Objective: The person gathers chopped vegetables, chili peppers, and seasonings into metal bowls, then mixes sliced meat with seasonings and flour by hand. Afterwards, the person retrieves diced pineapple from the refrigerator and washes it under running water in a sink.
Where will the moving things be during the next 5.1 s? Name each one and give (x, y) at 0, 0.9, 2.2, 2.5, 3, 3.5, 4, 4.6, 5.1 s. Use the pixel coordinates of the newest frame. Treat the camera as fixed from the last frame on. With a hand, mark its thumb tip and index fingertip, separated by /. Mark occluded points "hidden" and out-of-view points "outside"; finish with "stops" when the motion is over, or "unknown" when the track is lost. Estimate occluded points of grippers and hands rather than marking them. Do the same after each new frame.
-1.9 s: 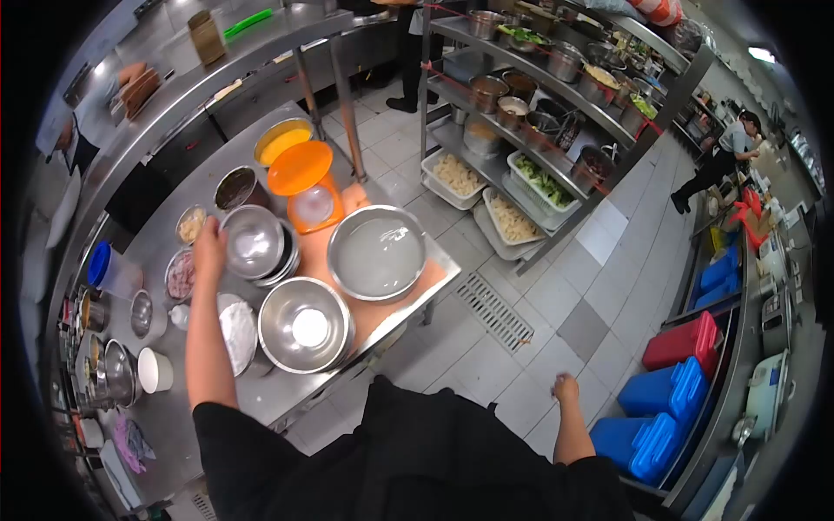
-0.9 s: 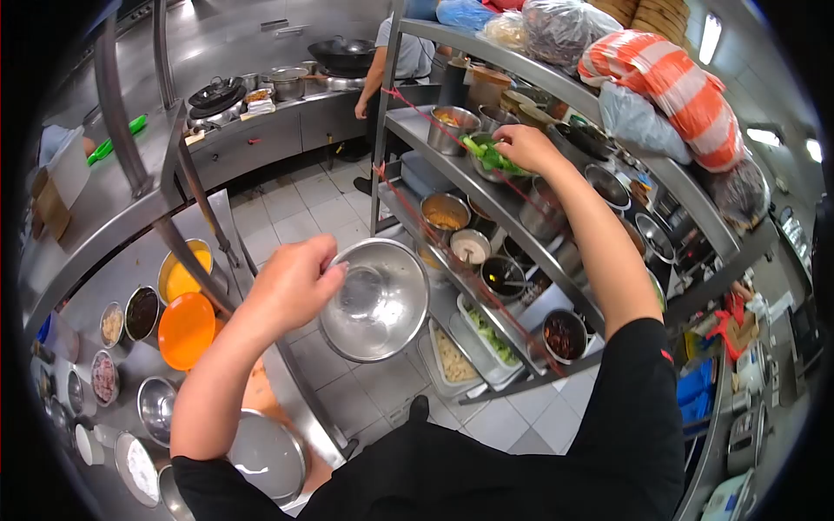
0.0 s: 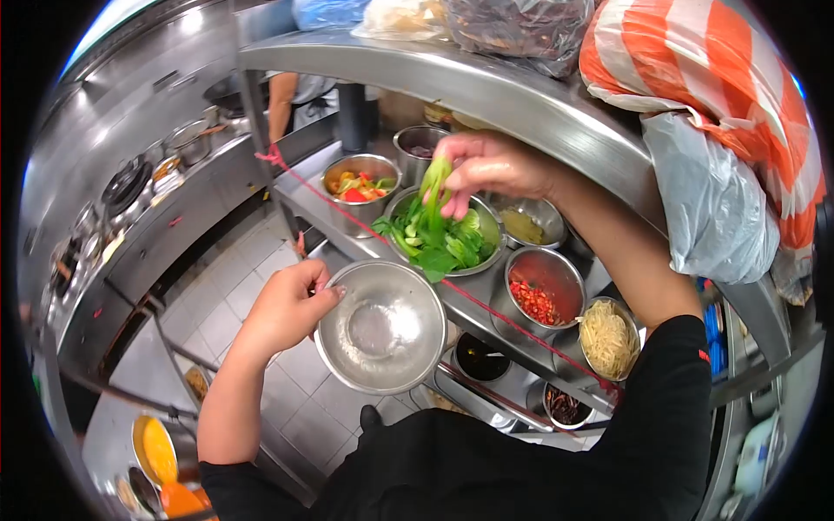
small steel bowl: (380, 326) (331, 224) (410, 224) (435, 229) (424, 230) (472, 233) (438, 218) (442, 214) (408, 220)
sprig of leafy greens: (434, 202) (329, 204) (405, 208) (430, 215) (417, 216) (461, 217) (434, 202) (433, 201) (394, 206)
pinch of pale yellow ginger slices: hidden hidden (391, 258) (413, 263) (398, 267) (448, 272) (418, 257) (421, 251) (397, 253)
pinch of chopped red chili: hidden hidden hidden hidden hidden (453, 232) (427, 239) (429, 236) (397, 234)
left hand: (343, 288)/(317, 298) (301, 166)/(279, 170) (395, 166)/(371, 163) (420, 171)/(396, 164) (409, 172)/(382, 167) (457, 174)/(435, 173) (420, 158)/(392, 155) (424, 160)/(405, 164) (387, 162)/(368, 166)
right hand: (447, 181)/(436, 185) (517, 226)/(515, 210) (522, 208)/(524, 206) (509, 227)/(505, 216) (528, 308)/(522, 300) (500, 215)/(490, 196) (575, 233)/(577, 224) (573, 181)/(564, 178) (409, 190)/(403, 179)

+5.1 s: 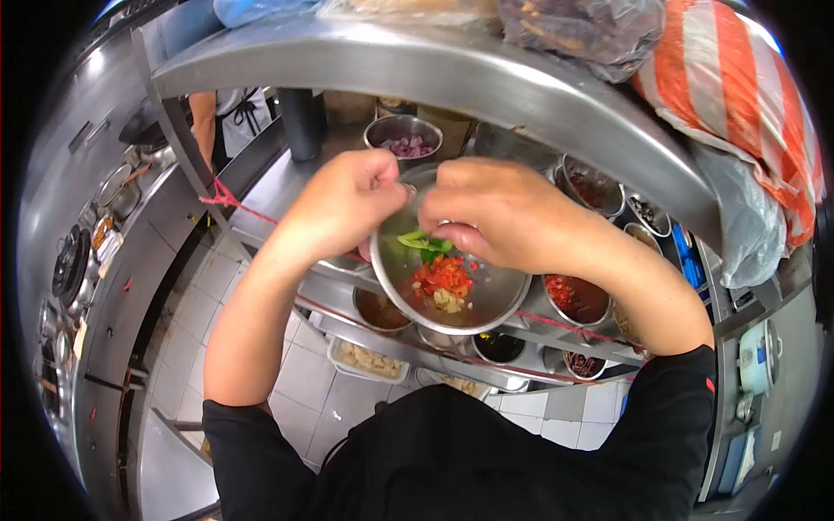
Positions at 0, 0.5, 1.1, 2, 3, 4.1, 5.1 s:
small steel bowl: (450, 258) (275, 359) (340, 352) (340, 352) outside hidden hidden
sprig of leafy greens: (426, 244) (266, 350) (328, 352) (326, 352) outside hidden hidden
pinch of pale yellow ginger slices: (448, 301) (294, 387) (353, 375) (354, 370) outside outside hidden
pinch of chopped red chili: (440, 277) (286, 373) (344, 366) (344, 363) hidden hidden hidden
metal spoon: hidden (366, 296) (371, 317) (374, 333) hidden hidden hidden
scoop of orange-brown seasoning paste: hidden hidden hidden (350, 330) outside outside hidden
left hand: (401, 190)/(376, 198) (233, 339)/(224, 352) (308, 344)/(303, 356) (307, 350)/(302, 363) outside unknown
right hand: (452, 227)/(444, 217) (449, 332)/(425, 313) (400, 290)/(399, 279) (402, 332)/(401, 325) outside unknown

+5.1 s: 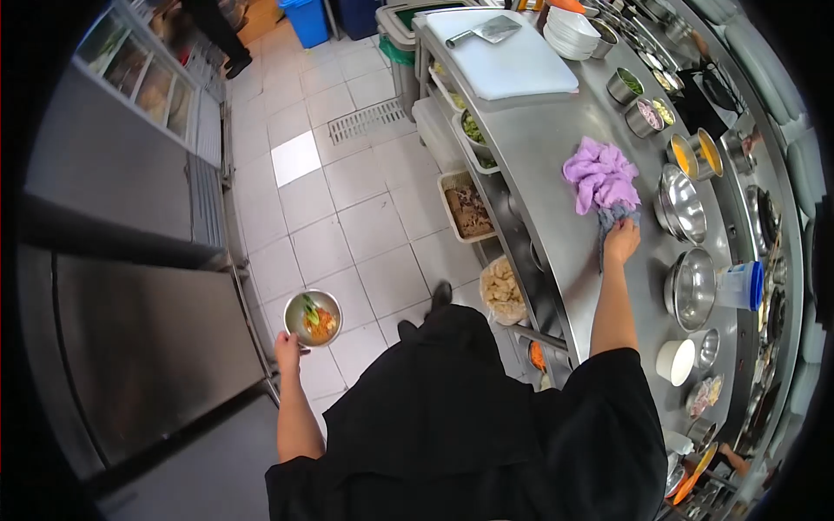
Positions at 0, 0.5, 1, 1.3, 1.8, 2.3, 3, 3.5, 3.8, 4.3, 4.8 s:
small steel bowl: (313, 318) (351, 163) (389, 88) (396, 83) (432, 125) (443, 147) (497, 297) (631, 378) (683, 372) (689, 367) (689, 367)
sprig of leafy greens: (311, 313) (355, 156) (396, 82) (403, 75) (441, 112) hidden hidden hidden hidden hidden hidden
scoop of orange-brown seasoning paste: (319, 326) (355, 177) (385, 101) (389, 91) (423, 129) (436, 144) (490, 284) (628, 364) (679, 362) (683, 356) (683, 356)
handful of chopped green vegetables: hidden hidden hidden hidden hidden (445, 151) (497, 306) (627, 385) (677, 379) (685, 372) (685, 372)
gray cloth: (612, 221) (623, 242) (623, 242) (623, 242) (623, 242) (623, 242) (623, 242) (628, 256) (613, 259) (640, 411) (613, 435)
left hand: (297, 332)/(297, 337) (331, 164)/(329, 168) (374, 76)/(369, 76) (389, 63)/(386, 64) (436, 97)/(431, 97) (447, 130)/(444, 126) (520, 266)/(518, 251) (642, 281)/(653, 271) (629, 266)/(649, 257) (639, 429)/(657, 422) (610, 450)/(624, 448)
right hand: (619, 219)/(623, 219) (599, 186)/(606, 178) (480, 140)/(486, 138) (489, 131)/(497, 129) (485, 125)/(495, 124) (456, 132)/(465, 131) (513, 336)/(525, 347) (641, 405)/(640, 407) (686, 396)/(682, 396) (567, 478)/(565, 474) (535, 491)/(533, 489)

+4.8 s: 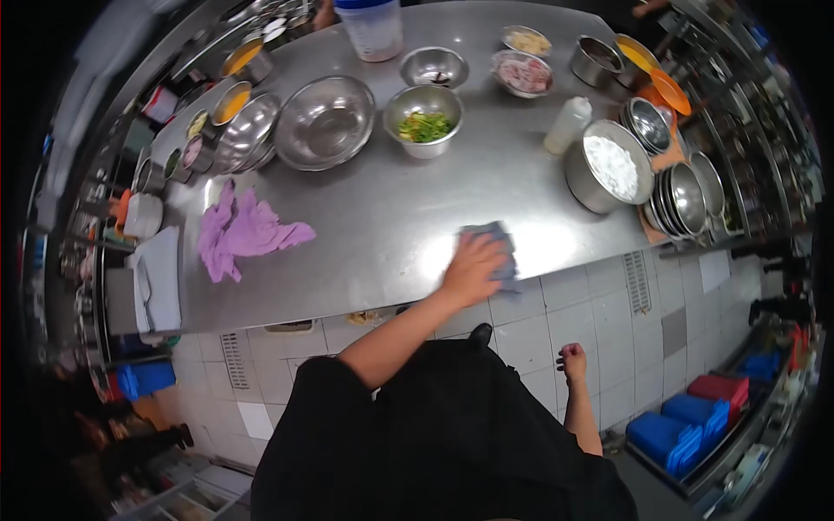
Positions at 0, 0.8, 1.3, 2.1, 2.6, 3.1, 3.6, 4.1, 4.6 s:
gray cloth: (490, 257) (231, 274) stops
left hand: (495, 280)/(503, 256) (272, 226)/(258, 214) (376, 170)/(366, 162) (439, 219)/(428, 215) (437, 218)/(428, 214) (439, 219)/(427, 214) (421, 356)/(413, 348) (312, 469)/(317, 464) (305, 484)/(316, 488)
right hand: (565, 343)/(563, 342) (555, 343)/(554, 344) (579, 342)/(576, 345) (581, 296)/(580, 299) (589, 305)/(587, 308) (585, 304)/(581, 306) (556, 306)/(554, 308) (419, 342)/(416, 343) (266, 355)/(269, 354)

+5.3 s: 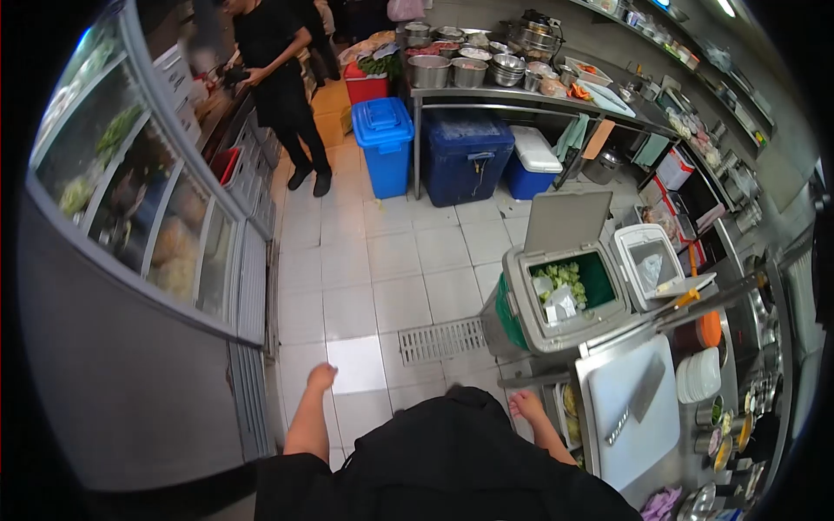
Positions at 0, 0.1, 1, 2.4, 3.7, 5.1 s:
small steel bowl: (508, 61) (508, 61) (508, 61) (511, 54) (383, 56) (415, 53)
left hand: (337, 367)/(332, 372) (331, 316)/(328, 322) (388, 192)/(384, 199) (481, 50)/(480, 52) (392, 42)/(384, 47) (410, 38)/(404, 45)
right hand: (512, 389)/(510, 396) (510, 355)/(507, 362) (493, 108)/(490, 107) (526, 50)/(527, 48) (418, 34)/(414, 33) (414, 44)/(410, 44)

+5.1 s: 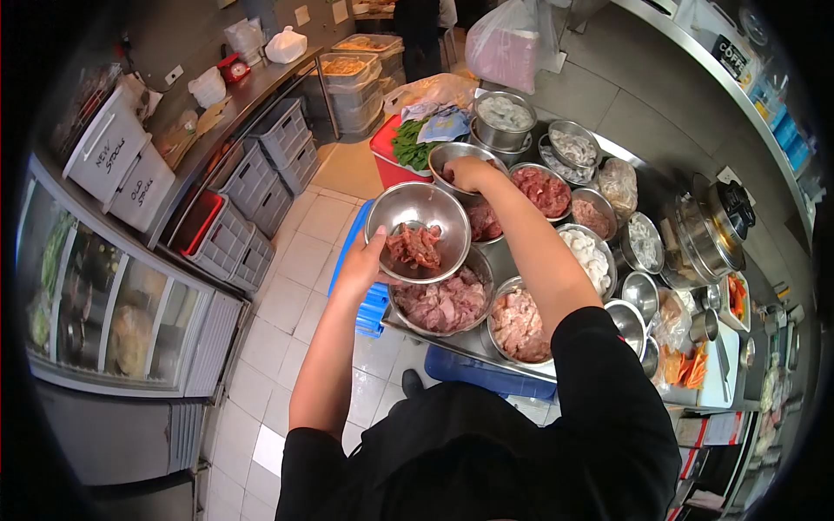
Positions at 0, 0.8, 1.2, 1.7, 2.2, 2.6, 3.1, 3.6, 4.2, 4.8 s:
small steel bowl: (417, 233) (423, 234) (410, 278) (436, 266) stops
handful of dark red meat slices: (414, 246) (424, 248) (410, 289) (446, 281) (433, 283) stops
wide-rimmed steel bowl: (623, 328) (623, 328) (618, 342) (648, 341) (658, 322) (474, 261) (399, 322) (483, 344) (500, 347) (479, 353)
handful of pale pink meat slices: hidden hidden hidden hidden hidden hidden hidden (568, 301) (501, 353) (470, 347)
left hand: (383, 223)/(382, 218) (406, 223)/(410, 235) (407, 260)/(396, 259) (501, 298)/(490, 288) (572, 315)/(566, 294) (435, 270)/(431, 249) (356, 336)/(351, 311) (438, 334)/(437, 316) (460, 333)/(463, 314) (440, 337)/(441, 320)
right hand: (450, 178)/(446, 171) (487, 232)/(486, 218) (635, 323)/(644, 313) (663, 328)/(672, 325) (673, 316)/(674, 326) (532, 311)/(542, 292) (528, 311)/(524, 302) (566, 267)/(565, 263) (511, 338)/(508, 326) (541, 331)/(546, 316)

